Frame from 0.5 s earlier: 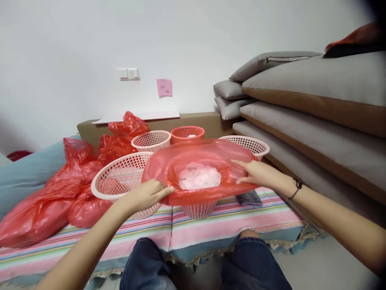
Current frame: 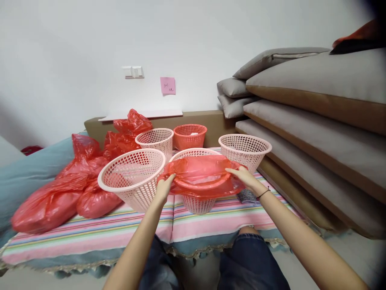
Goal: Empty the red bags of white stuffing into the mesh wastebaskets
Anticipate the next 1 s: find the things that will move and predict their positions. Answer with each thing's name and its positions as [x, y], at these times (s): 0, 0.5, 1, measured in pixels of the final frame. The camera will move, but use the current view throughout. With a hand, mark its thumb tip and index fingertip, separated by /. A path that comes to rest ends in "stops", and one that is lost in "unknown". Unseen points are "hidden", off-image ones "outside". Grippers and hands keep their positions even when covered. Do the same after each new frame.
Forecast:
red plastic bag of white stuffing: [200, 177] [209, 200] [209, 201]
pink mesh wastebasket: [199, 189] [199, 189] [207, 192]
left hand: [177, 173]/[176, 174] [175, 206]/[175, 193] [171, 177]/[174, 178]
right hand: [227, 168]/[223, 165] [252, 196]/[242, 186] [241, 177]/[235, 176]

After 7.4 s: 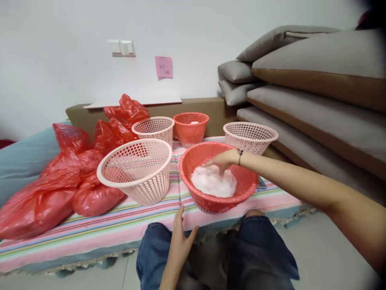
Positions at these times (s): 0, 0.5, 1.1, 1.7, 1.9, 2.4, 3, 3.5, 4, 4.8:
red plastic bag of white stuffing: [216, 177] [225, 174] [223, 171] [228, 171] [228, 172] [219, 167] [212, 171] [210, 171] [207, 166] [210, 165]
pink mesh wastebasket: [217, 184] [218, 181] [218, 179] [226, 178] [228, 179] [216, 174] [212, 178] [210, 178] [208, 173] [210, 172]
left hand: [194, 226]/[183, 207] [218, 207]/[192, 185] [221, 206]/[189, 193] [215, 203]/[177, 186] [230, 201]/[224, 181] [197, 176]/[200, 172] [201, 203]/[200, 207] [206, 201]/[185, 192] [212, 194]/[189, 177] [219, 192]/[218, 194]
right hand: [210, 141]/[211, 138] [233, 196]/[250, 179] [225, 211]/[236, 195] [236, 215]/[235, 200] [235, 219]/[226, 207] [224, 220]/[213, 209] [227, 184]/[221, 184] [226, 191]/[248, 174] [223, 199]/[227, 182] [234, 195]/[233, 194]

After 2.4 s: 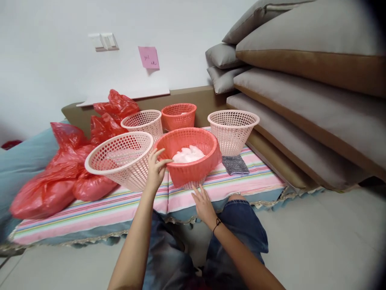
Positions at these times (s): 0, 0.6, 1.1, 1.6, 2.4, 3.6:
left hand: [168, 164]/[171, 161] [179, 188]/[177, 192] [179, 186]/[163, 179] [186, 180]/[167, 166] [194, 178]/[193, 180] [183, 170]/[186, 162]
right hand: [199, 202]/[190, 193] [191, 169]/[188, 170] [198, 177]/[217, 161] [200, 185]/[206, 169] [206, 180]/[208, 179] [226, 152]/[227, 146]

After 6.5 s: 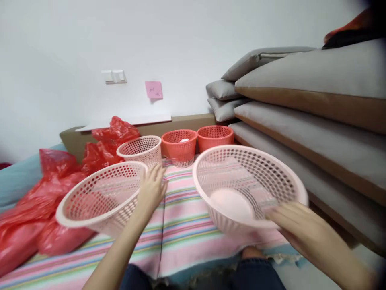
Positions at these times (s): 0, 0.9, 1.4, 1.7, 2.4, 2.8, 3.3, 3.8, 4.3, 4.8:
pink mesh wastebasket: hidden hidden [207, 191] [208, 190] [216, 223] [231, 236] stops
pink mesh wastebasket: [106, 200] [138, 203] [134, 195] stops
red plastic bag of white stuffing: [63, 236] [63, 236] [59, 235] [41, 225] [197, 149] [223, 189] [220, 193] [227, 204] [224, 193] [225, 195]
left hand: [168, 180]/[168, 169] [137, 225]/[145, 216] [63, 223]/[58, 221] [32, 210]/[31, 207] [176, 109]/[167, 100] [239, 159]/[233, 146] [221, 164]/[224, 164] [223, 165]/[220, 162] [224, 163]/[227, 157] [231, 171]/[231, 160]

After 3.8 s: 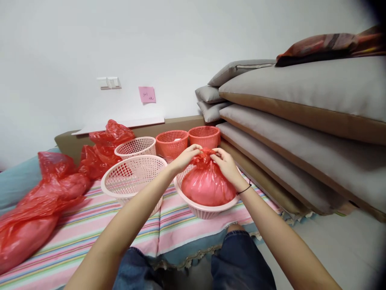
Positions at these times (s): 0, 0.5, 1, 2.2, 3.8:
red plastic bag of white stuffing: [207, 182] [205, 175] [205, 174] [205, 175] [203, 156]
left hand: [203, 153]/[202, 152] [204, 153]/[206, 148] [208, 157]/[209, 150] [204, 158]/[198, 151] [161, 129]/[159, 127]
right hand: [212, 154]/[210, 152] [206, 155]/[205, 148] [210, 139]/[211, 139] [212, 158]/[209, 159] [248, 127]/[249, 127]

